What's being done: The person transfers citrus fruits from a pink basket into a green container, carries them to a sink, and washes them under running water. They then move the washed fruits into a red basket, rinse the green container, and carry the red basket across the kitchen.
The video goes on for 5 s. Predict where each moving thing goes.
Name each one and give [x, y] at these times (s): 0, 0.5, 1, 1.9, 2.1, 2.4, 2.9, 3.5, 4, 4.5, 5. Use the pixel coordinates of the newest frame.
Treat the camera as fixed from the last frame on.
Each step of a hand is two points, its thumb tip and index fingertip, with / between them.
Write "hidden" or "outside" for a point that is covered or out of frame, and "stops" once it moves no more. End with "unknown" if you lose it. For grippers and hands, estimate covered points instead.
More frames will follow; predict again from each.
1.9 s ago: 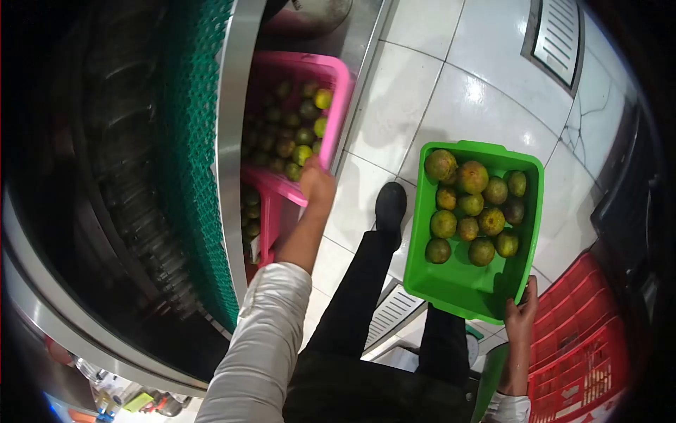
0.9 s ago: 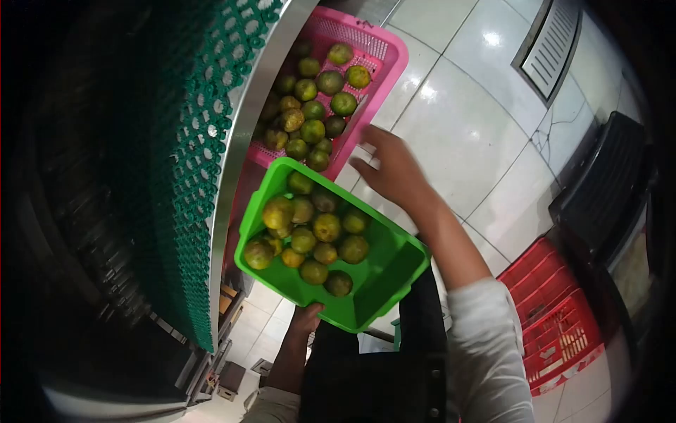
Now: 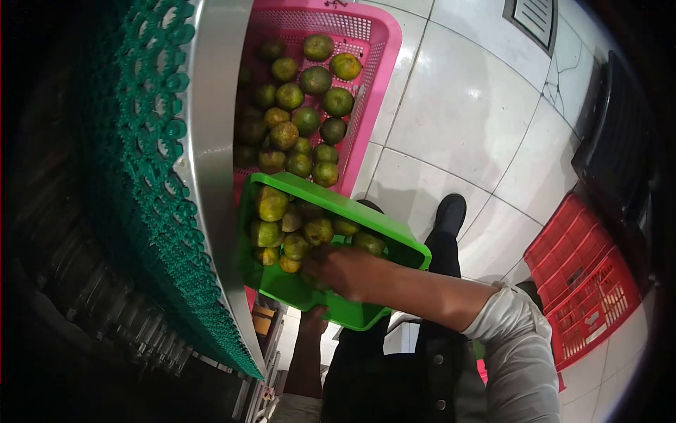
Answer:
olive-green citrus fruit: [289, 96] [286, 95] [303, 259] hidden hidden hidden hidden hidden hidden hidden hidden
green citrus fruit: [325, 154] [325, 154] [325, 154] [325, 154] [325, 154] [321, 160] [311, 172] [292, 198] hidden hidden hidden
large green citrus fruit: hidden hidden hidden hidden hidden hidden hidden hidden hidden [308, 143] [316, 292]
right hand: [332, 293]/[312, 271] [290, 104]/[284, 94] [311, 264]/[287, 245] [326, 313]/[300, 295] [334, 149]/[324, 134] [289, 152]/[292, 143] [299, 153]/[296, 147] [307, 213]/[287, 177] [306, 157]/[309, 146] [310, 147]/[308, 132] [342, 164]/[331, 143]

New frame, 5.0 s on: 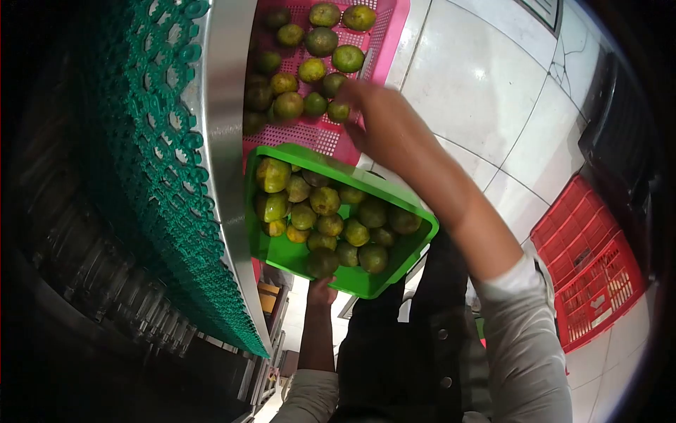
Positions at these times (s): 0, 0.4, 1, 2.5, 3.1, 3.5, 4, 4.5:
green plastic container: [336, 221] [329, 221] [329, 221] [334, 219] [334, 217] [334, 221] [429, 262] hidden
large green citrus fruit: [323, 262] [311, 245] [310, 244] [306, 243] [302, 240] [304, 241] [382, 289] hidden
olive-green citrus fruit: [287, 106] [287, 105] [344, 254] [337, 247] [333, 246] [336, 246] [424, 311] hidden
green and orange citrus fruit: hidden hidden hidden [304, 108] [292, 124] [339, 214] [450, 277] hidden
left hand: [330, 277]/[329, 259] [330, 279]/[328, 260] [331, 279]/[328, 256] [330, 277]/[327, 253] [327, 273]/[326, 251] [329, 272]/[329, 253] [390, 318]/[386, 295] unknown
right hand: [353, 118]/[342, 97] [310, 111]/[311, 104] [319, 183]/[317, 145] [304, 109]/[305, 96] [303, 144]/[298, 103] [358, 183]/[349, 150] [518, 283]/[509, 263] unknown

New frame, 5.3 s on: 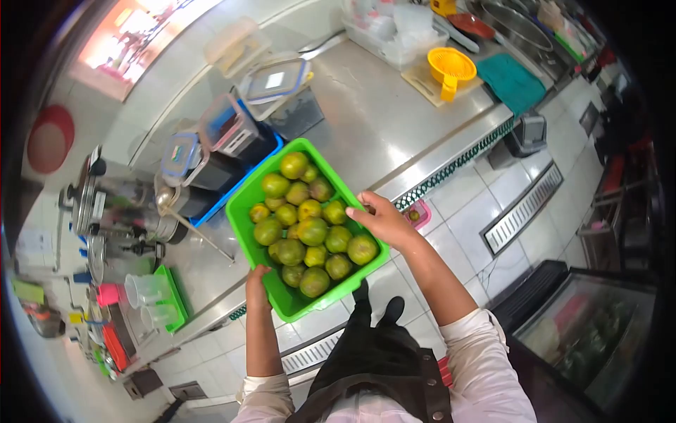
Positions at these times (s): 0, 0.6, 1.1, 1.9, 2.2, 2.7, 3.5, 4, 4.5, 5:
green plastic container: [306, 228] [256, 205] [270, 218] [294, 240] [309, 271] [239, 400] [165, 395] [129, 374] [131, 322] [146, 322]
pink plastic basket: [414, 215] [414, 215] [399, 204] hidden hidden hidden hidden hidden hidden hidden
large green citrus fruit: [268, 232] hidden hidden [262, 230] [274, 285] [231, 422] [158, 409] [120, 380] hidden hidden
green and orange citrus fruit: [312, 231] hidden hidden [301, 242] [321, 287] [238, 409] [156, 397] [123, 377] [125, 326] hidden
left hand: [267, 267]/[270, 260] [268, 229]/[265, 224] [304, 214]/[299, 210] [262, 255]/[252, 240] [270, 310]/[253, 294] outside [167, 418]/[163, 414] [122, 390]/[117, 382] [122, 330]/[121, 326] [138, 328]/[136, 323]
right hand: [356, 218]/[355, 212] [416, 237]/[420, 244] [397, 209]/[398, 210] [393, 176]/[391, 171] [333, 240]/[318, 216] [220, 384]/[210, 381] [148, 383]/[144, 381] [124, 365]/[122, 361] [125, 320]/[124, 311] [136, 319]/[138, 317]

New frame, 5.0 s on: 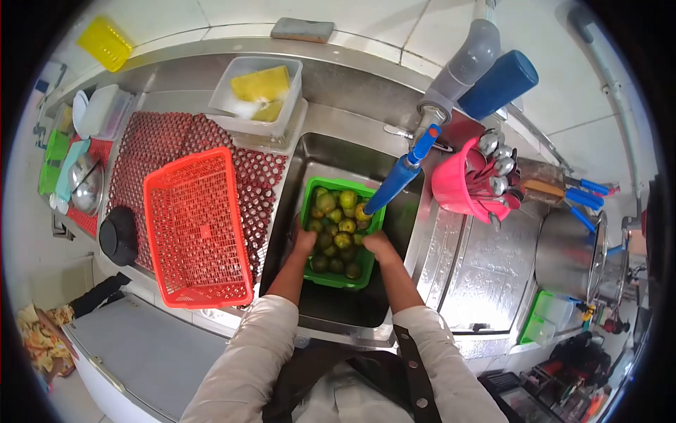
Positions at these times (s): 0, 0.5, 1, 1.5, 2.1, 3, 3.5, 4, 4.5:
yellow-green citrus fruit: hidden hidden hidden hidden hidden [360, 196] [337, 217] [322, 218] hidden
round green citrus fruit: hidden hidden hidden hidden hidden hidden hidden [349, 208] [384, 212]
left hand: [313, 232]/[304, 213] [368, 182]/[381, 187] [370, 188]/[376, 198] [358, 200]/[362, 198] [313, 276]/[312, 256] [367, 191]/[362, 187] [323, 198]/[337, 204] [329, 205]/[324, 206] [369, 193]/[364, 195]
right hand: [361, 231]/[365, 227] [421, 127]/[452, 157] [441, 153]/[445, 141] [375, 200]/[369, 199] [354, 214]/[358, 205] [366, 197]/[358, 198] [343, 215]/[345, 208] [358, 201]/[354, 196] [391, 202]/[381, 195]

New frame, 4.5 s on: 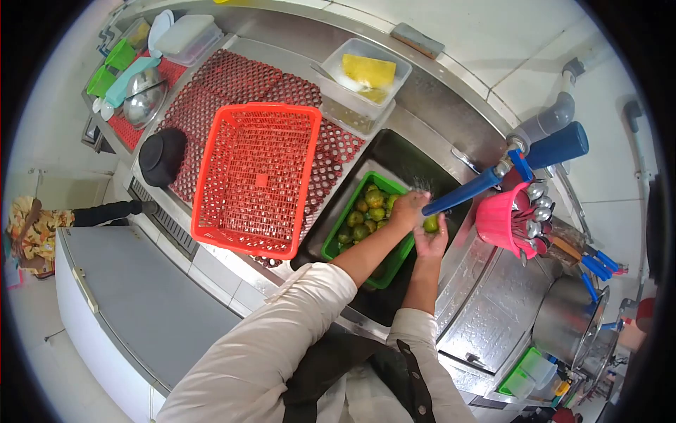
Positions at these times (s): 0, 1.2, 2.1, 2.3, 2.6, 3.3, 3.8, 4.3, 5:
yellow-green citrus fruit: hidden [404, 235] [402, 230] [407, 222] [404, 220] [397, 216] [358, 277] [222, 212] [218, 213]
round green citrus fruit: [431, 222] hidden [427, 228] [432, 223] [398, 216] [427, 226] [385, 242] [248, 222] [240, 222]
left hand: [426, 200]/[419, 201] [402, 216]/[404, 218] [409, 207]/[410, 212] [417, 210]/[418, 206] [390, 204]/[396, 203] [405, 201]/[409, 204] [356, 292]/[364, 262] [231, 224]/[229, 207] [379, 241]/[379, 228]
right hand: [440, 215]/[432, 206] [433, 200]/[419, 200] [443, 212]/[434, 207] [444, 213]/[442, 207] [422, 198]/[407, 199] [446, 217]/[436, 212] [372, 239]/[378, 236] [282, 215]/[281, 203] [416, 212]/[411, 207]

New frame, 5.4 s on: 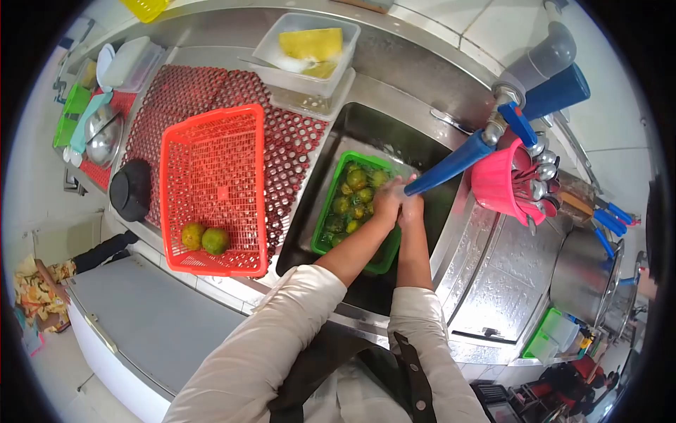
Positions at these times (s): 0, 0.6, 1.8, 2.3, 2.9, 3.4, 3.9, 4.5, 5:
small green citrus fruit: [377, 198] [353, 203] [361, 191] [366, 191] [367, 201] [368, 207] hidden hidden [370, 202]
small yellow-green citrus fruit: hidden [377, 188] [392, 207] [394, 196] [383, 215] [384, 210] [382, 206] [414, 193] [391, 196]
left hand: [400, 183]/[398, 182] [344, 180]/[357, 190] [368, 170]/[370, 176] [374, 184]/[370, 181] [374, 214]/[370, 208] [375, 218]/[372, 202] [370, 190]/[376, 199] [399, 179]/[399, 188] [373, 195]/[374, 189]
right hand: [404, 177]/[395, 177] [379, 185]/[385, 178] [408, 190]/[400, 185] [411, 185]/[399, 178] [381, 206]/[382, 209] [387, 194]/[387, 194] [396, 182]/[382, 183] [426, 179]/[412, 179] [406, 191]/[399, 182]

